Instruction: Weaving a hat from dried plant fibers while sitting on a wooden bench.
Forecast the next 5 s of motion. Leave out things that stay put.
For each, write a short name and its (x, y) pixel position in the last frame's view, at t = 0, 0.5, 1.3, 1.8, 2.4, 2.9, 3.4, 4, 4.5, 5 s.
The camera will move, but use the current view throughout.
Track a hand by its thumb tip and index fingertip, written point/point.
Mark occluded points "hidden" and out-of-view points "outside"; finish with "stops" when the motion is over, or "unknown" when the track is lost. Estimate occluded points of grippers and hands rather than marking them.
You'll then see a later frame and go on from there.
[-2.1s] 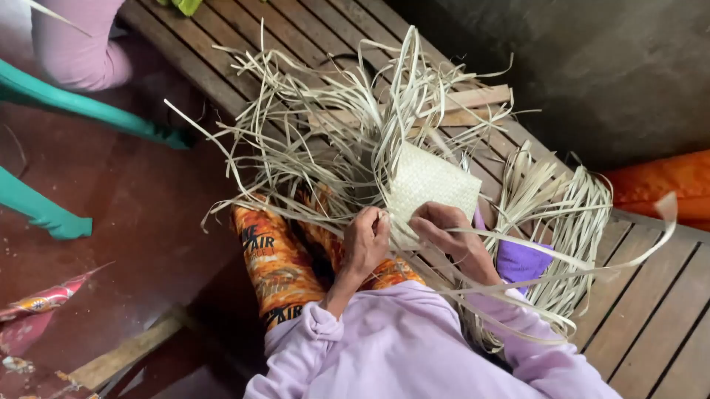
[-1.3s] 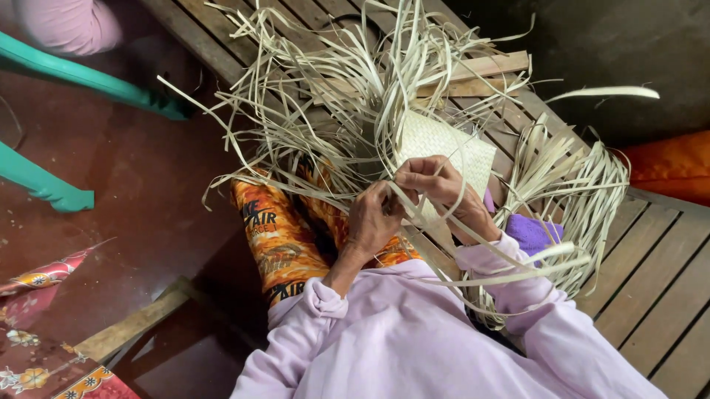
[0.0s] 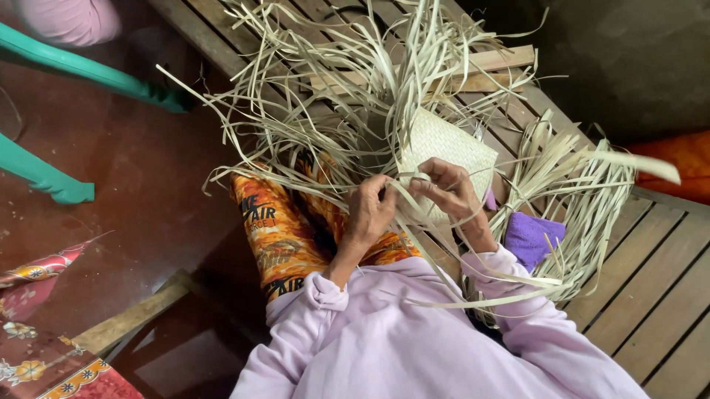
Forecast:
left hand: (395, 188)/(397, 191) (393, 185)/(390, 196) (395, 176)/(389, 167) (393, 173)/(388, 172) (399, 170)/(395, 179) (405, 173)/(397, 185) (405, 172)/(395, 188) (405, 171)/(396, 184) (408, 173)/(401, 182) (413, 170)/(408, 185)
right hand: (405, 186)/(410, 184) (667, 146)/(573, 165) (400, 176)/(392, 165) (397, 178)/(392, 172) (402, 186)/(406, 177) (413, 193)/(417, 169) (413, 181)/(414, 172) (416, 171)/(417, 171) (401, 290)/(397, 288) (426, 382)/(402, 376)

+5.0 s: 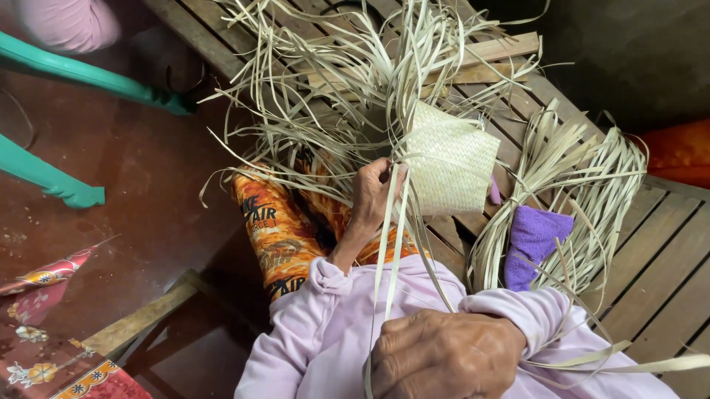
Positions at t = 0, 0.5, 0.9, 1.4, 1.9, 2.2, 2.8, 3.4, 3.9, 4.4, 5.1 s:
partly woven straw hat with loose fiber ends: (443, 157) (440, 154) (436, 153) (434, 153) (435, 152) (438, 154) (439, 153) (436, 146) (431, 150) stops
left hand: (407, 168)/(403, 182) (395, 157)/(395, 175) (390, 173)/(385, 179) (380, 183)/(378, 189) (377, 184)/(384, 180) (381, 184)/(386, 183) (386, 179)/(389, 184) (388, 179)/(384, 181) (381, 186)/(378, 191) (388, 177)/(386, 185) (386, 175)/(396, 178)
right hand: (407, 392)/(386, 383) (429, 389)/(378, 386) (401, 233)/(395, 229) (405, 183)/(401, 140) (387, 186)/(383, 184) (393, 201)/(389, 204) (406, 197)/(403, 211) (377, 169)/(384, 183) (390, 173)/(400, 176) (381, 167)/(389, 171) (397, 200)/(395, 198)

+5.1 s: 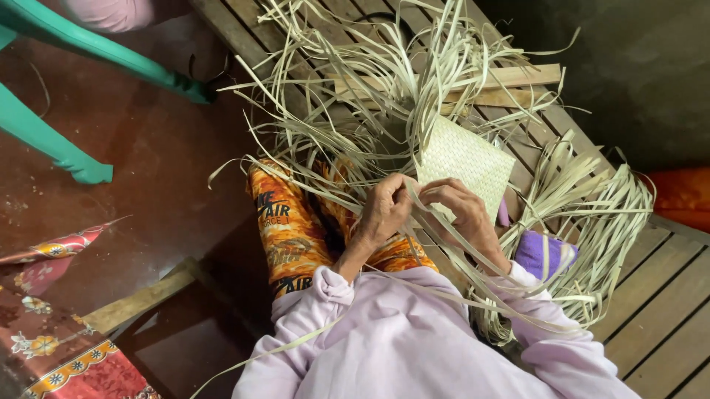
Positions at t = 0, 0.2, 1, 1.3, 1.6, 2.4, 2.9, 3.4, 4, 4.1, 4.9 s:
left hand: (409, 185)/(418, 189) (410, 187)/(414, 187) (411, 192)/(414, 193) (420, 195)/(417, 198) (420, 200)/(416, 205) (410, 192)/(413, 194) (416, 183)/(420, 192) (409, 188)/(406, 201) (414, 184)/(413, 194) (417, 183)/(414, 185) (410, 186)/(411, 179)
right hand: (420, 210)/(419, 208) (443, 199)/(438, 203) (424, 214)/(431, 222) (421, 186)/(421, 199) (408, 177)/(410, 191) (413, 185)/(417, 183) (430, 201)/(433, 199) (610, 172)/(535, 204) (418, 178)/(414, 169) (417, 180)/(414, 175) (417, 185)/(417, 177)

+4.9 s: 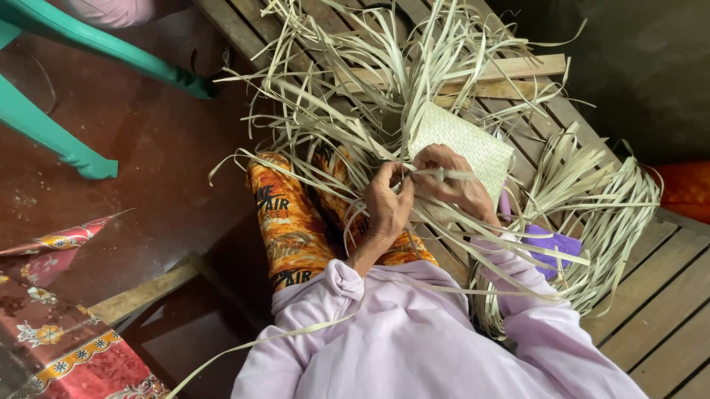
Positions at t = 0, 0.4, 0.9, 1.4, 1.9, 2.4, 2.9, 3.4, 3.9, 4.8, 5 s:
partly woven straw hat with loose fiber ends: (457, 156) (461, 158) (459, 158) (460, 163) (457, 161) (456, 159) (450, 163) (462, 157) (461, 162) (465, 172) (469, 176)
left hand: (409, 178)/(411, 171) (416, 169)/(418, 172) (417, 160)/(415, 167) (423, 163)/(419, 177) (423, 157)/(396, 183) (401, 176)/(393, 190) (389, 181)/(383, 192) (393, 179)/(404, 176) (406, 180)/(408, 178) (405, 189)/(407, 191) (410, 194)/(411, 196)
right hand: (416, 178)/(416, 169) (427, 177)/(429, 175) (573, 190)/(572, 178) (691, 243)/(683, 235) (597, 237)/(592, 249) (450, 181)/(446, 178) (458, 122)/(453, 108) (405, 176)/(407, 170) (415, 190)/(413, 187) (418, 201)/(424, 206) (422, 203)/(422, 213)

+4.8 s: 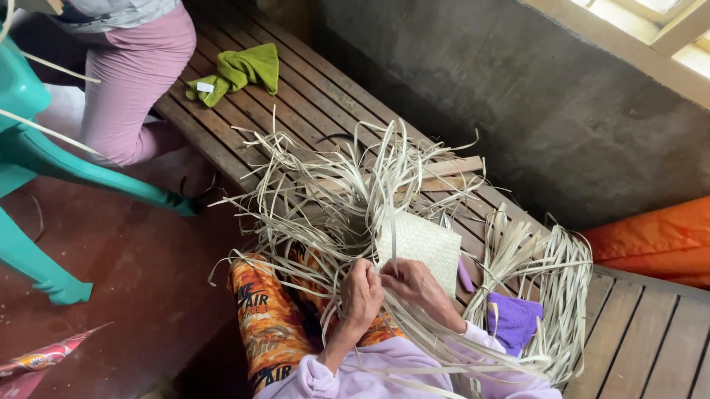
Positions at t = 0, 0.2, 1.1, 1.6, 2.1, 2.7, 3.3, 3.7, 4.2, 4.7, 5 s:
left hand: (369, 270)/(371, 272) (372, 272)/(374, 275) (370, 264)/(371, 273) (364, 261)/(372, 265) (370, 263)/(375, 262) (380, 267)/(377, 271) (373, 264)/(375, 271) (379, 264)/(380, 273) (374, 265)/(359, 292) (371, 268)/(371, 274) (374, 266)/(373, 274)
right hand: (379, 277)/(385, 282) (380, 276)/(382, 285) (369, 252)/(372, 254) (374, 264)/(372, 263) (392, 271)/(394, 270) (378, 259)/(376, 261) (376, 260)/(388, 256) (384, 264)/(385, 267) (572, 185)/(532, 200) (379, 264)/(377, 261) (379, 263)/(376, 257)

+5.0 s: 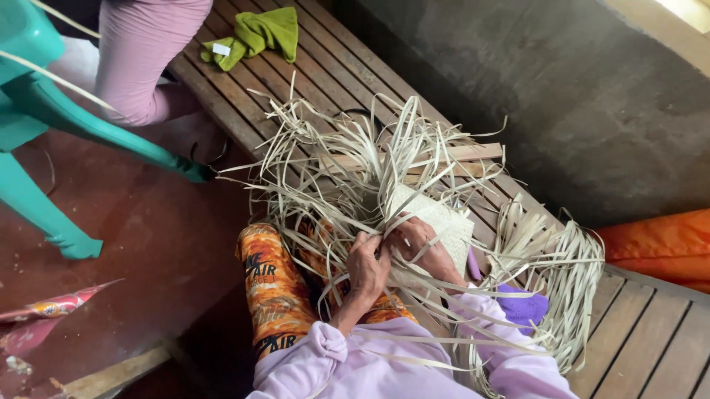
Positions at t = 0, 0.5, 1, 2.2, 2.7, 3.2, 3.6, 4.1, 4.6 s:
partly woven straw hat with loose fiber ends: (425, 227) (424, 227) (422, 232) (423, 227) (424, 237) (435, 241) (410, 216) (401, 221) (414, 235)
left hand: (386, 243)/(383, 251) (385, 234)/(388, 239) (388, 234)/(386, 243) (351, 223)/(345, 222) (381, 245)/(378, 253) (400, 237)/(399, 239) (374, 233)/(374, 236) (363, 249)/(362, 251) (367, 263)/(368, 265)
right hand: (391, 241)/(388, 234) (392, 218)/(394, 214) (463, 245)/(463, 247) (388, 267)/(386, 256) (393, 273)/(400, 278) (396, 264)/(400, 275) (379, 271)/(379, 268) (433, 196)/(437, 187) (443, 238)/(442, 233)

